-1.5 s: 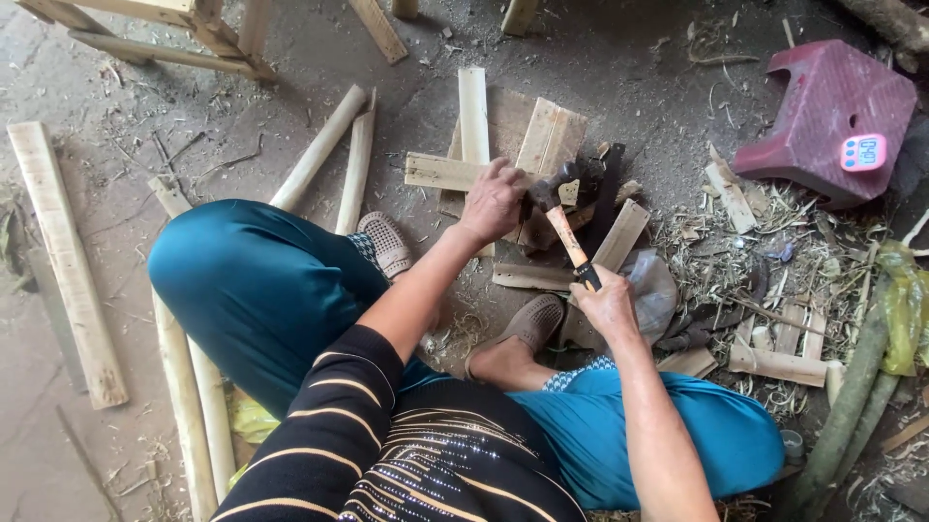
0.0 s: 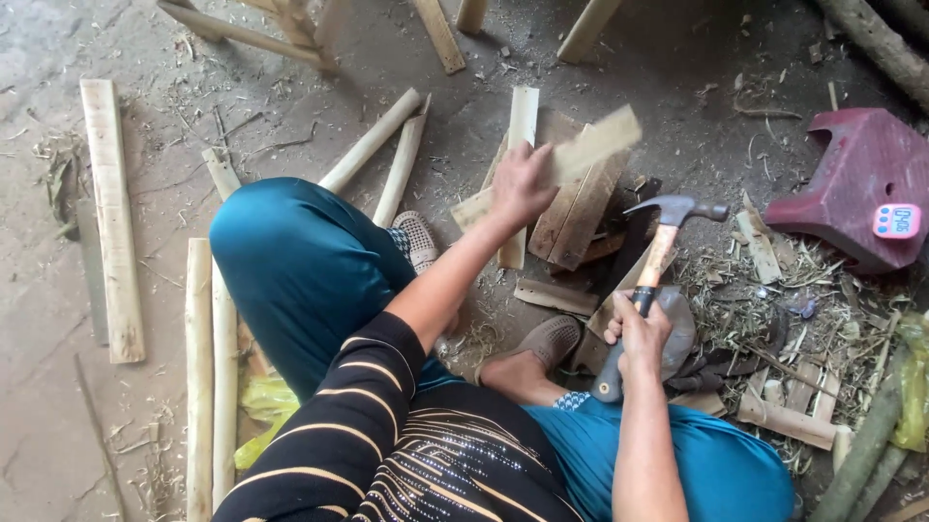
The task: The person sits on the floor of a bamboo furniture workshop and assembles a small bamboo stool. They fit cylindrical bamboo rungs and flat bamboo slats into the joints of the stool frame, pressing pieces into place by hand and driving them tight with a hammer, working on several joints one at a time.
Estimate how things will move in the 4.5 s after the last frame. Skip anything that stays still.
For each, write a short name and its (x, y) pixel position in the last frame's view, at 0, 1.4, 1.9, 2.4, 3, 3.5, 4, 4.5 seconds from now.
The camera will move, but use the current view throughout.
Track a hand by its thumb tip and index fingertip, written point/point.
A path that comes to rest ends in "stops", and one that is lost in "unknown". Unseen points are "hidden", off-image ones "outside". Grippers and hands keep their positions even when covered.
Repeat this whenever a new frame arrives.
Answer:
claw hammer with wooden handle and black grip: (646, 287) (609, 295) (564, 311) (585, 313) (568, 287) (564, 294) (563, 327) (578, 298)
flat wooden slat with nail holes at one end: (549, 167) (511, 140) (516, 139) (519, 122) (515, 109) (515, 107) (502, 117) (496, 145)
left hand: (555, 188)/(549, 145) (531, 125)/(522, 123) (511, 94)/(546, 121) (512, 81)/(550, 119) (513, 72)/(548, 111) (523, 74)/(542, 107) (516, 80)/(529, 93) (495, 114)/(507, 112)
right hand: (618, 295)/(623, 294) (596, 310)/(590, 316) (556, 340)/(539, 305) (561, 344)/(587, 298) (562, 328)/(568, 269) (560, 335)/(563, 275) (535, 349)/(565, 307) (556, 309)/(566, 291)

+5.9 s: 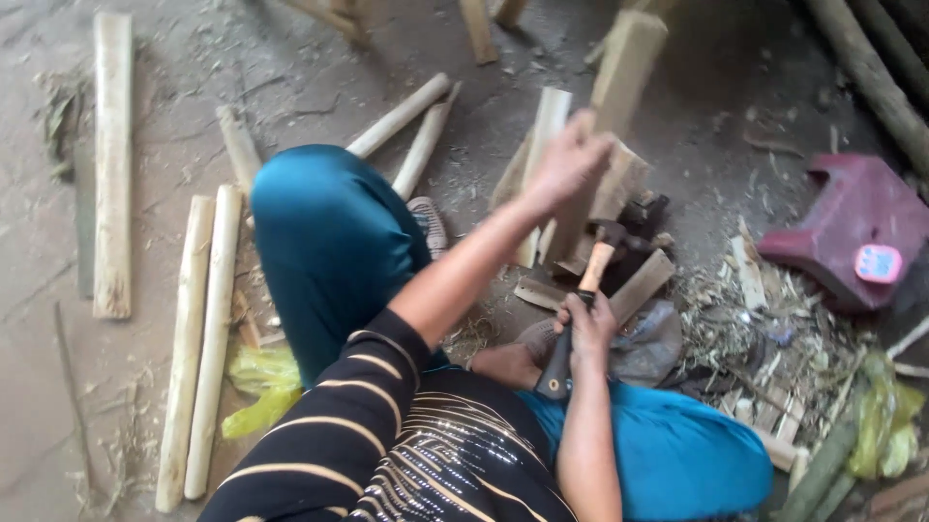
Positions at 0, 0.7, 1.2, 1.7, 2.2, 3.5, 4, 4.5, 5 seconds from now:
claw hammer with wooden handle and black grip: (586, 293) (596, 312) (613, 309) (599, 305) (590, 285) (574, 277) (554, 283) stops
flat wooden slat with nail holes at one end: (599, 138) (581, 158) (550, 39) (558, 0) (564, 3) outside outside outside outside
left hand: (608, 139)/(596, 123) (599, 133)/(583, 97) (559, 6)/(566, 1) outside outside outside outside (546, 28)/(529, 35) (451, 82)/(447, 73)
right hand: (572, 297)/(582, 289) (577, 305)/(584, 298) (589, 307)/(596, 296) (575, 312)/(589, 296) (571, 290)/(586, 276) (564, 274)/(597, 264) (558, 74)/(532, 87) (544, 59)/(539, 74) (553, 59)/(550, 71)

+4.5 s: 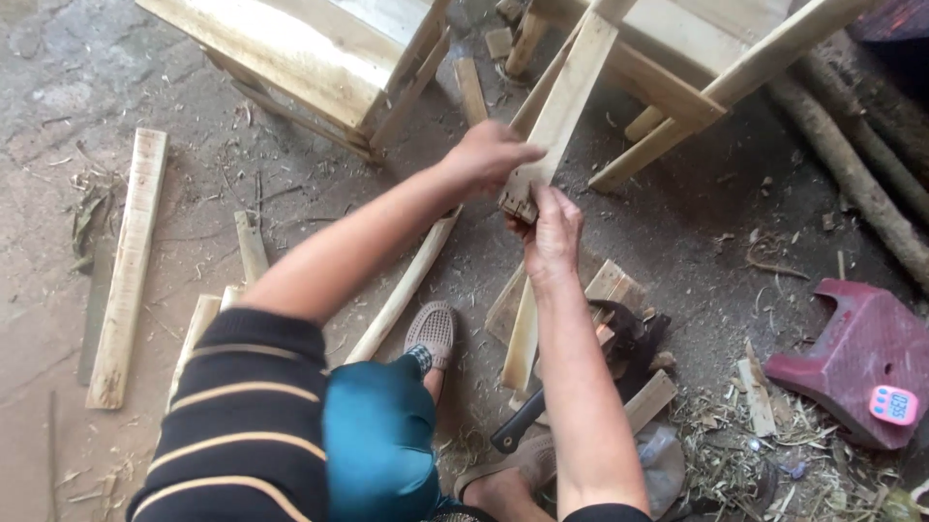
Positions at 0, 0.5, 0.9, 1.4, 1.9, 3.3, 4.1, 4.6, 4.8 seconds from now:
flat wooden slat with nail holes at one end: (560, 119) (561, 126) (555, 113) (549, 120) (548, 138) (554, 128) stops
pale round wooden pole: (284, 325) (284, 325) (345, 254) (352, 261) (336, 200) (456, 188) (466, 180) (477, 173) (483, 171)
left hand: (539, 152)/(526, 152) (452, 189)/(450, 177) (368, 278)/(363, 260) (313, 277)/(316, 296) (386, 209)/(373, 199) (489, 223)/(488, 184) (491, 214)/(488, 178) stops
right hand: (535, 181)/(531, 193) (543, 184)/(541, 193) (543, 179)/(544, 190) (535, 180)/(537, 190) (541, 191)/(541, 200) (532, 197)/(528, 206) stops

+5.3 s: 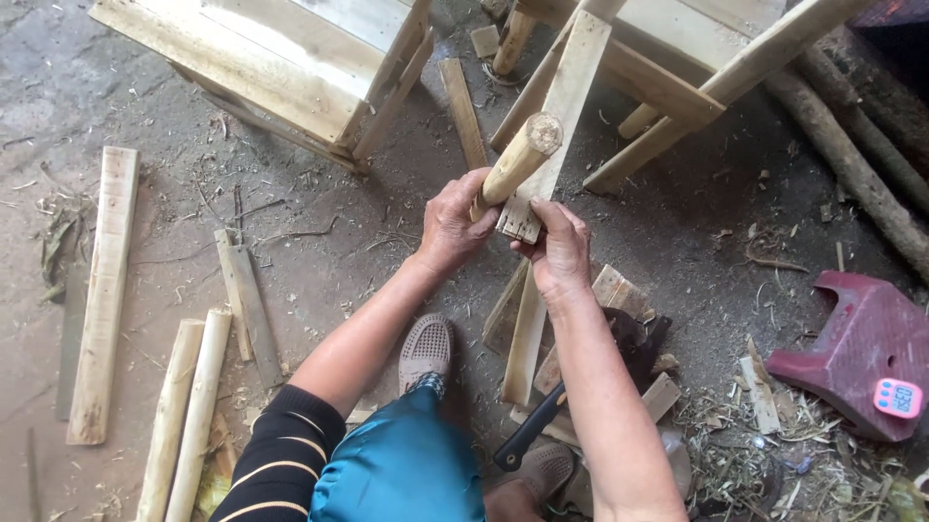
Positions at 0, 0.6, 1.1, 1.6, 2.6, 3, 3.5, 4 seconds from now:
flat wooden slat with nail holes at one end: (560, 123) (563, 118) (566, 123) (566, 123) (562, 118) (564, 117) (567, 117) (609, 251)
pale round wooden pole: (508, 173) (511, 171) (511, 175) (510, 174) (514, 174) (515, 171) (519, 169) (505, 142)
left hand: (500, 208)/(499, 173) (499, 210)/(494, 161) (508, 206)/(506, 175) (509, 204)/(503, 187) (512, 206)/(506, 183) (508, 203)/(506, 172) (509, 204)/(502, 179) (506, 183)/(499, 172)
right hand: (537, 200)/(535, 205) (539, 199)/(538, 205) (540, 200)/(538, 207) (539, 200)/(539, 208) (541, 199)/(540, 208) (540, 199)/(540, 205) (543, 198)/(542, 205) (614, 298)/(611, 298)

